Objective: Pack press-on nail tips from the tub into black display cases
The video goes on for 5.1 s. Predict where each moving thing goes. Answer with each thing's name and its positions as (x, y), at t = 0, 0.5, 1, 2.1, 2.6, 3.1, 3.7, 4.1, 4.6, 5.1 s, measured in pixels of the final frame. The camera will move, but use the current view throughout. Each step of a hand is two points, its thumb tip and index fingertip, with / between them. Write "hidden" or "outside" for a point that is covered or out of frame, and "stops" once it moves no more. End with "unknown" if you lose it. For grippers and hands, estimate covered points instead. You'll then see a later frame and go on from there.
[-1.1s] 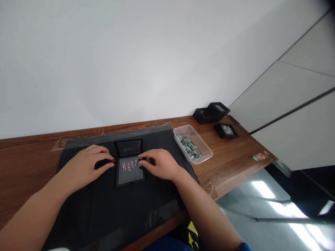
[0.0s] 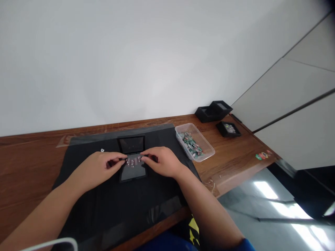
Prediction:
left hand: (125, 162)/(126, 160) (124, 160)/(125, 157) (128, 163)/(129, 158) (128, 165)/(128, 160) (129, 170)/(127, 160) (130, 165)/(131, 158) (130, 166)/(131, 158) (129, 167)/(129, 163) (130, 167)/(129, 163) (122, 160)/(121, 156)
right hand: (142, 159)/(140, 156) (143, 159)/(140, 156) (142, 162)/(140, 157) (141, 165)/(141, 158) (136, 169)/(138, 158) (136, 169)/(133, 158) (131, 172)/(131, 166) (130, 172)/(128, 166) (129, 174)/(132, 163) (128, 173)/(135, 164)

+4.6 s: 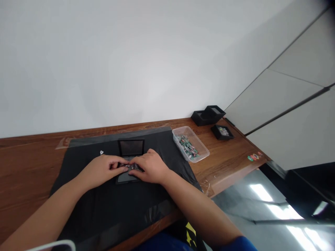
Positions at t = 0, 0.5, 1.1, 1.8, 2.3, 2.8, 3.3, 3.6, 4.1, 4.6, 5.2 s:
pink decorated nail tip: (122, 164) (122, 164) (122, 164) hidden hidden (125, 158) stops
left hand: (129, 168)/(128, 165) (121, 161)/(119, 158) (124, 169)/(124, 160) (128, 166)/(125, 165) (125, 163)/(122, 163) (123, 161)/(120, 158) (120, 160)/(121, 159) (122, 163)/(121, 162) (125, 165)/(120, 167) (125, 161)/(128, 149) (125, 162)/(125, 153)
right hand: (128, 175)/(131, 164) (127, 173)/(134, 165) (124, 171)/(130, 162) (127, 166)/(130, 163) (129, 165)/(131, 161) (127, 168)/(133, 162) (125, 170)/(132, 164) (126, 167)/(135, 163) (130, 161)/(137, 159) (130, 163)/(135, 159) (126, 166)/(133, 160)

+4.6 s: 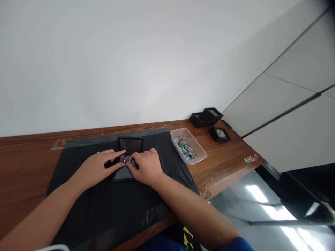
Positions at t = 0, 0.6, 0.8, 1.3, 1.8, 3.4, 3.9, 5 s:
turquoise nail tip: hidden hidden hidden hidden (91, 161) hidden hidden (134, 163)
left hand: (123, 163)/(125, 151) (123, 164)/(123, 155) (121, 159)/(123, 153) (121, 159)/(123, 154) (110, 160)/(111, 149) (95, 167)/(93, 165) (123, 167)/(126, 171) (125, 171)/(129, 169)
right hand: (127, 165)/(133, 161) (123, 168)/(131, 162) (129, 168)/(131, 159) (138, 164)/(138, 155) (136, 164)/(136, 158) (138, 161)/(139, 158) (132, 175)/(132, 167) (134, 167)/(130, 162)

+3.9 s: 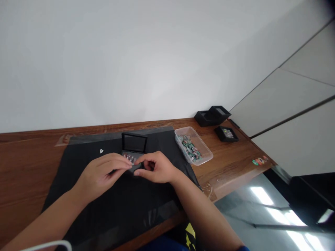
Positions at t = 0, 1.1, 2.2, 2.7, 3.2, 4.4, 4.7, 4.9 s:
turquoise nail tip: hidden (136, 162) (135, 164) (125, 164) hidden (123, 165) stops
left hand: (126, 166)/(128, 170) (128, 170)/(131, 168) (131, 166)/(133, 164) (121, 167)/(120, 166) (123, 167)/(122, 169) (117, 157)/(110, 161) (116, 156)/(114, 153) (112, 151)/(110, 149)
right hand: (134, 174)/(134, 165) (136, 166)/(133, 161) (136, 167)/(133, 164) (139, 163)/(138, 158) (140, 163)/(139, 158) (164, 139)/(166, 146) (196, 141)/(191, 139) (189, 143)/(188, 142)

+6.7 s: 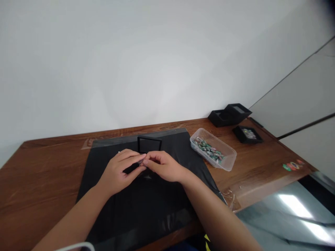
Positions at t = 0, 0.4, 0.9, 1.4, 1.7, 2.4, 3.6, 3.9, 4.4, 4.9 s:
pale blue-grey nail tip: (142, 162) (142, 163) (141, 165) (140, 171) (139, 171) (140, 171) (144, 171) (143, 169) stops
pale olive nail tip: hidden hidden hidden hidden hidden (216, 135) (212, 146) (212, 146) (211, 145) (164, 170)
left hand: (142, 165)/(147, 156) (144, 165)/(146, 160) (143, 166)/(143, 161) (141, 165)/(141, 159) (140, 165)/(140, 158) (142, 166)/(142, 159) (144, 173)/(145, 168) (143, 172)/(143, 167) stops
right hand: (141, 163)/(145, 169) (142, 162)/(144, 168) (188, 143)/(186, 142) (205, 145)/(206, 144) (207, 143)/(206, 144) (216, 138)/(213, 141) (213, 148)/(214, 151) (213, 148)/(213, 150) (212, 147)/(213, 151) (168, 170)/(168, 175)

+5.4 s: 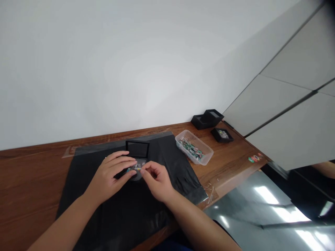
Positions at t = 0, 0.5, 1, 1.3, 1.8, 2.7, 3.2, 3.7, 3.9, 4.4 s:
pale olive nail tip: (138, 169) (139, 172) (139, 174) (140, 173) (138, 174) (138, 175) (134, 170) (134, 172) stops
left hand: (132, 170)/(136, 164) (134, 171)/(139, 170) (136, 172)/(141, 172) (136, 174)/(143, 169) (136, 176)/(141, 169) (137, 178)/(140, 179) (134, 173)/(137, 165) (134, 176)/(137, 167) stops
right hand: (141, 170)/(141, 175) (139, 176)/(139, 179) (138, 181)/(137, 183) (137, 181)/(138, 186) (137, 179)/(136, 183) (138, 183)/(135, 184) (140, 180)/(137, 177) (143, 174)/(141, 173) (145, 173)/(143, 172) (142, 175)/(142, 177)

